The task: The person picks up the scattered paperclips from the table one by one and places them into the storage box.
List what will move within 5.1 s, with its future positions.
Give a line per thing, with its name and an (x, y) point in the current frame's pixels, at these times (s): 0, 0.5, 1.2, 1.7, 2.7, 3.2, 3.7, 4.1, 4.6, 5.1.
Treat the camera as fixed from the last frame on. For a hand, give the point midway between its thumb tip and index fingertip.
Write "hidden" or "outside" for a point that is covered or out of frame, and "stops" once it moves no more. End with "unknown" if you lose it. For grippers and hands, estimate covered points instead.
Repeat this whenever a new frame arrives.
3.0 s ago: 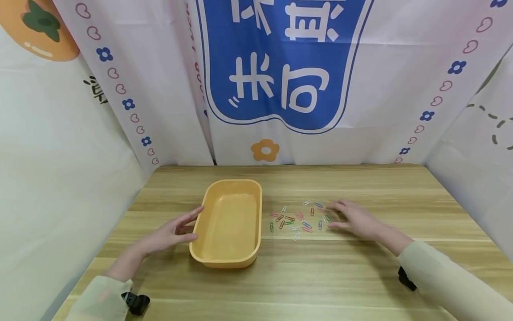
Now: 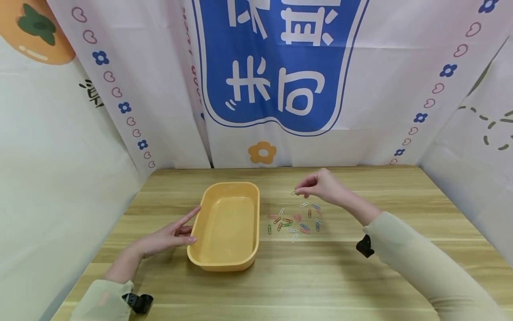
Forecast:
green paperclip: (293, 193) (262, 188) (230, 198) (229, 220) stops
blue paperclip: (316, 207) (316, 207) (316, 207) (316, 207) (316, 207) (316, 207) (316, 206) (315, 206) (317, 207) (321, 198)
right hand: (289, 192) (256, 186) (224, 196) (221, 199) (298, 198) (311, 203) (310, 205) (310, 207) (311, 207) (316, 198)

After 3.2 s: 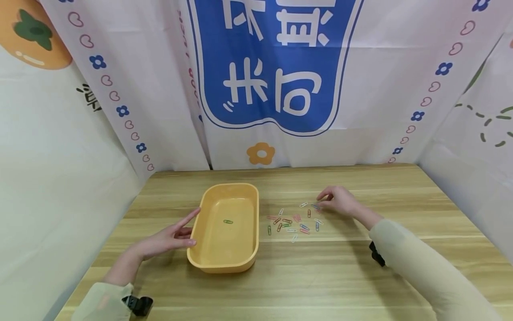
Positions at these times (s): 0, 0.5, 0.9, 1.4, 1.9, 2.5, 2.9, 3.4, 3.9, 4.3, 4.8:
blue paperclip: (316, 206) (315, 206) (314, 206) (315, 207) (320, 197) (320, 192) (317, 187) (308, 177) (277, 189) (255, 196) (236, 201)
right hand: (310, 203) (309, 205) (309, 207) (310, 207) (315, 198) (316, 192) (314, 188) (304, 178) (271, 189) (250, 195) (232, 200)

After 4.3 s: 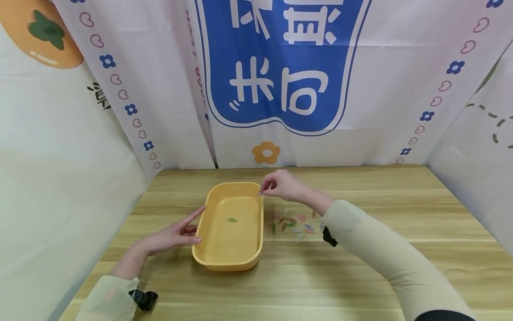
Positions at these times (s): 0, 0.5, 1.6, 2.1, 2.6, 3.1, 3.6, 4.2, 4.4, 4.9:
blue paperclip: (260, 194) (241, 200) (238, 216) stops
white paperclip: (285, 211) (285, 211) (285, 211) (285, 211) (285, 211) (285, 212) (283, 212) (284, 210) (284, 207) (288, 201)
right hand: (255, 194) (237, 198) (266, 199) (281, 200) (277, 209) (278, 211) (278, 211) (278, 209) (278, 207) (282, 200)

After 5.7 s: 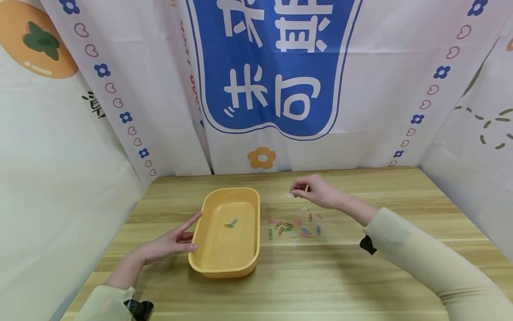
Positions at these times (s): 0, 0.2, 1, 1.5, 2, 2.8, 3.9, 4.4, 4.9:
white paperclip: (289, 194) (287, 192) (253, 197) (235, 204) (225, 211) (219, 237) stops
right hand: (284, 194) (282, 191) (249, 196) (229, 203) (218, 209) (240, 203) (299, 206) stops

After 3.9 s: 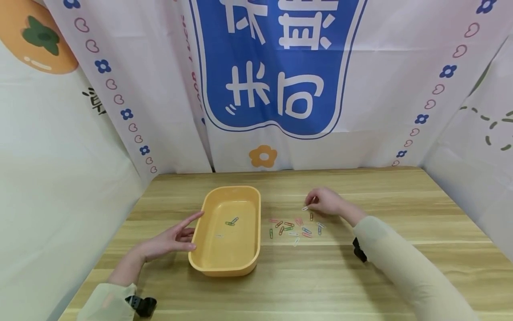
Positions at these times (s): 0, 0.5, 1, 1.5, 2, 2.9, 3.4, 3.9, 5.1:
white paperclip: (305, 208) (305, 208) (305, 209) (306, 208) (306, 202) (285, 201) (263, 196) (243, 203) (236, 214)
right hand: (300, 205) (300, 207) (300, 208) (300, 207) (301, 202) (281, 201) (258, 196) (238, 201) (231, 204)

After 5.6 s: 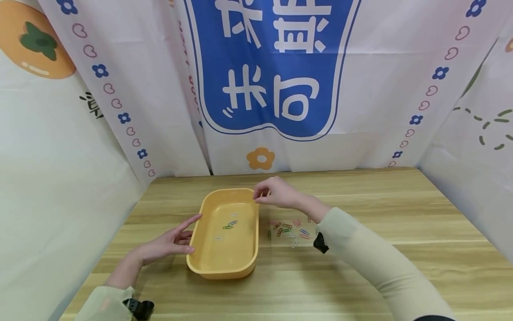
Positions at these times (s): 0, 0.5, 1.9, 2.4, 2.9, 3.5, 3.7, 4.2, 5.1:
dark red paperclip: (287, 226) (287, 226) (285, 226) (285, 226) (284, 226) (288, 216) (288, 213) (290, 203) (262, 197)
right hand: (248, 201) (266, 208) (281, 225) (278, 226) (279, 226) (282, 214) (283, 212) (286, 203) (257, 197)

